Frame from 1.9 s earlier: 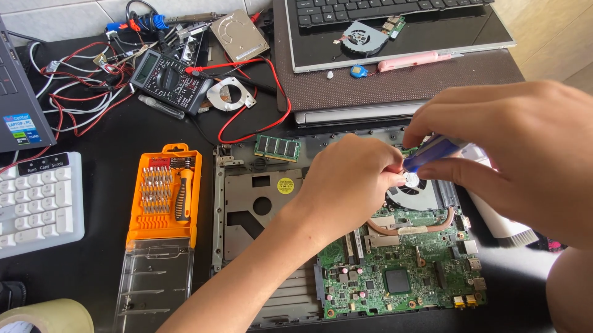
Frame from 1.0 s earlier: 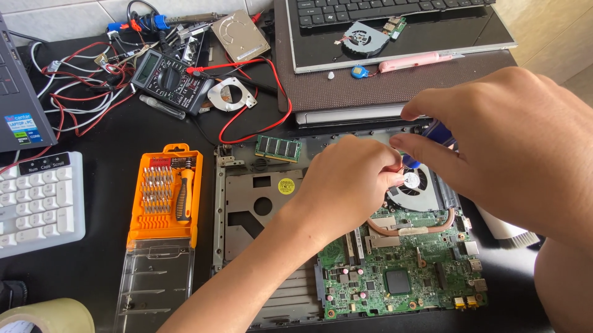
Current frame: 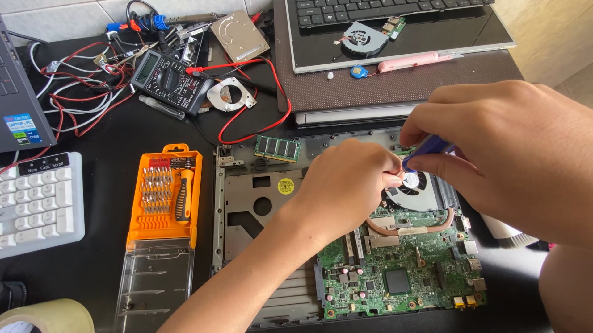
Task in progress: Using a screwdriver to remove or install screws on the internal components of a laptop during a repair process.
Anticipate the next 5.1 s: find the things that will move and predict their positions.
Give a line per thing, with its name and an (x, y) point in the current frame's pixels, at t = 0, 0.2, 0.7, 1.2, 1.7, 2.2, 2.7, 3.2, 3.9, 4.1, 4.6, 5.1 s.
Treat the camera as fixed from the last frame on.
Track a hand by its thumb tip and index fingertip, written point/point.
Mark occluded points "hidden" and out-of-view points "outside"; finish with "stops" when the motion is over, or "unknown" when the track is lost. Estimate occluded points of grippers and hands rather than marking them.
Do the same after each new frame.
blue and grey screwdriver: (424, 151) (426, 144) (430, 143) (431, 144) (428, 148) (427, 147) (425, 147) (426, 144) (418, 149) (418, 134) (378, 113) (352, 133)
left hand: (392, 176)/(396, 182) (388, 178)/(395, 180) (401, 175)/(370, 186) (402, 174)/(377, 189) (397, 173)/(382, 186) (397, 173)/(380, 187) (393, 173)/(387, 184) (389, 175)/(394, 188) (387, 177)/(392, 184) (386, 174)/(382, 185) (362, 142)/(349, 161) (337, 159)/(332, 169)
right hand: (413, 157)/(415, 147) (401, 150)/(419, 147) (394, 126)/(415, 127) (409, 161)/(406, 122) (419, 158)/(421, 142) (395, 164)/(405, 137) (394, 152)/(405, 137) (388, 156)/(389, 114) (393, 162)/(392, 121) (389, 140)/(397, 109) (377, 127)/(367, 82) (355, 146)/(328, 100)

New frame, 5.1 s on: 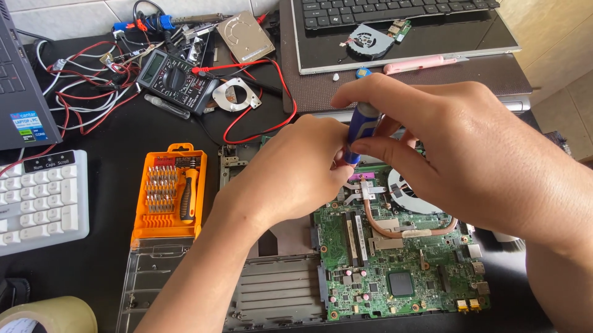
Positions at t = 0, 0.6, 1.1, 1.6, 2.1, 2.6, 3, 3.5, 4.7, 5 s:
blue and grey screwdriver: (359, 134) (364, 138) (376, 137) (368, 139) (370, 133) (359, 136) (361, 124) (365, 126) (377, 122) (374, 122)
left hand: (343, 160)/(337, 169) (346, 161)/(335, 175) (380, 156)/(333, 161) (367, 161)/(360, 171) (384, 153)/(343, 163) (376, 160)/(363, 159) (385, 147)/(342, 161) (398, 146)/(368, 152) (387, 123)/(393, 118) (381, 130)/(384, 133)
right hand: (362, 147)/(336, 101) (350, 154)/(364, 132) (338, 122)/(430, 125) (386, 109)/(362, 103) (352, 118)/(386, 112) (364, 114)/(353, 112) (356, 123)/(365, 101) (370, 98)/(375, 94) (371, 105)/(396, 99) (352, 125)/(399, 111)

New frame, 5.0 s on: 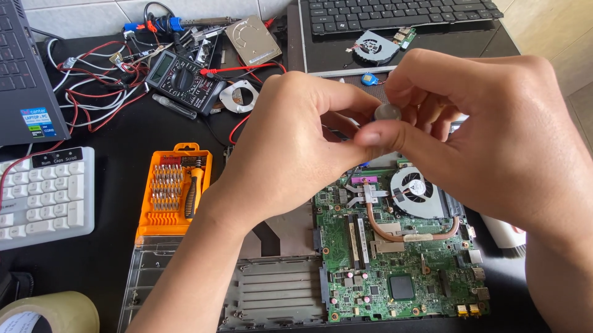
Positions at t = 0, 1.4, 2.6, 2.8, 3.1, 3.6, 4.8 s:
blue and grey screwdriver: (380, 128) (371, 136) (373, 140) (370, 139) (375, 131) (373, 124) (382, 128)
left hand: (387, 135)/(389, 139) (387, 156)/(391, 154) (381, 147)/(398, 115) (385, 156)/(394, 114) (403, 147)/(379, 130) (386, 136)/(394, 131) (401, 138)/(383, 136)
right hand: (358, 130)/(404, 118) (381, 113)/(376, 116) (373, 114)/(381, 113) (381, 109)/(374, 120) (372, 118)/(380, 109) (351, 128)/(386, 107) (361, 125)/(401, 114)

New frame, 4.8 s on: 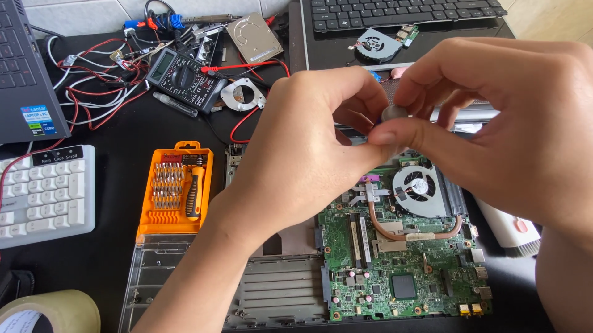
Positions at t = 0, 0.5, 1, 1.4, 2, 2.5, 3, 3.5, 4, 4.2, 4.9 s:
blue and grey screwdriver: (385, 125) (379, 131) (391, 123) (377, 139) (381, 136) (376, 135) (377, 125) (379, 133) (375, 140) (379, 128) (373, 132)
left hand: (403, 135)/(385, 133) (404, 139)/(410, 128) (402, 139)/(400, 138) (401, 136)/(401, 146) (412, 147)/(417, 144) (408, 153)/(404, 136) (398, 144)/(404, 145) (399, 150)/(380, 159) (396, 157)/(390, 159) (393, 150)/(364, 169) (383, 158)/(365, 170)
right hand: (363, 122)/(403, 111) (353, 127)/(406, 118) (356, 130)/(418, 127) (364, 113)/(416, 121) (362, 111)/(413, 119) (359, 121)/(392, 109) (365, 123)/(400, 112) (368, 107)/(409, 119) (361, 120)/(394, 116) (358, 126)/(396, 116) (357, 136)/(385, 106)

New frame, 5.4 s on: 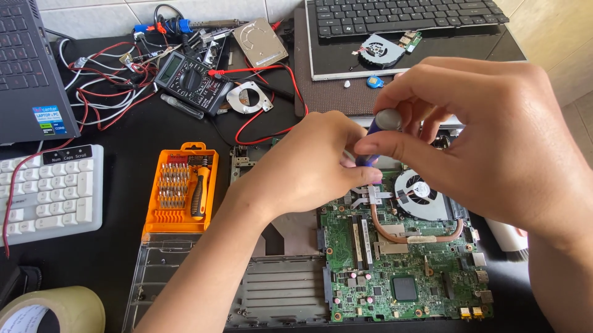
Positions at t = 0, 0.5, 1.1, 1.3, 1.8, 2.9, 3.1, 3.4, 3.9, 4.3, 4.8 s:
blue and grey screwdriver: (373, 144) (375, 154) (374, 170) (373, 170) (388, 166) (369, 168) (373, 167) (377, 166) (380, 163) (378, 168) (384, 165)
left hand: (378, 175)/(340, 168) (371, 182)/(350, 189) (367, 188)/(349, 194) (370, 191)/(350, 198) (398, 198)/(352, 200) (379, 196)/(360, 196) (389, 196)/(361, 197) (396, 193)/(359, 189) (385, 193)/(366, 196) (387, 201)/(357, 200) (386, 204)/(355, 202)
right hand: (360, 141)/(383, 119) (379, 147)/(365, 121) (392, 157)/(363, 141) (388, 158)/(362, 142) (374, 167)/(387, 157) (367, 175)/(375, 156) (370, 169)/(386, 154) (367, 148)/(431, 168) (372, 167)/(381, 150) (370, 175)/(381, 160) (356, 154)/(438, 167)

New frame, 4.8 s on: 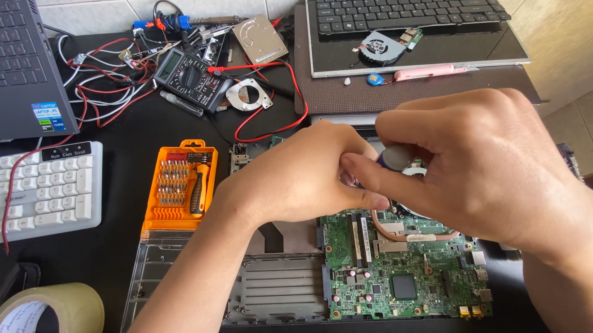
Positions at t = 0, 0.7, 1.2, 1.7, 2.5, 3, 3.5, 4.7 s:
blue and grey screwdriver: (384, 164) (376, 164) (383, 164) (376, 162) (371, 172) (374, 168) (375, 170) (372, 174)
left hand: (386, 203)/(354, 200) (380, 193)/(369, 200) (381, 193)/(377, 198) (374, 194)/(359, 193) (367, 196)/(345, 197) (361, 192)/(332, 193) (351, 195)/(335, 198) (345, 198)/(333, 195)
right hand: (355, 152)/(438, 165) (379, 167)/(367, 146) (388, 165)/(386, 154) (350, 151)/(437, 161) (365, 185)/(372, 178) (348, 187)/(404, 169) (344, 206)/(390, 171) (339, 203)/(416, 174)

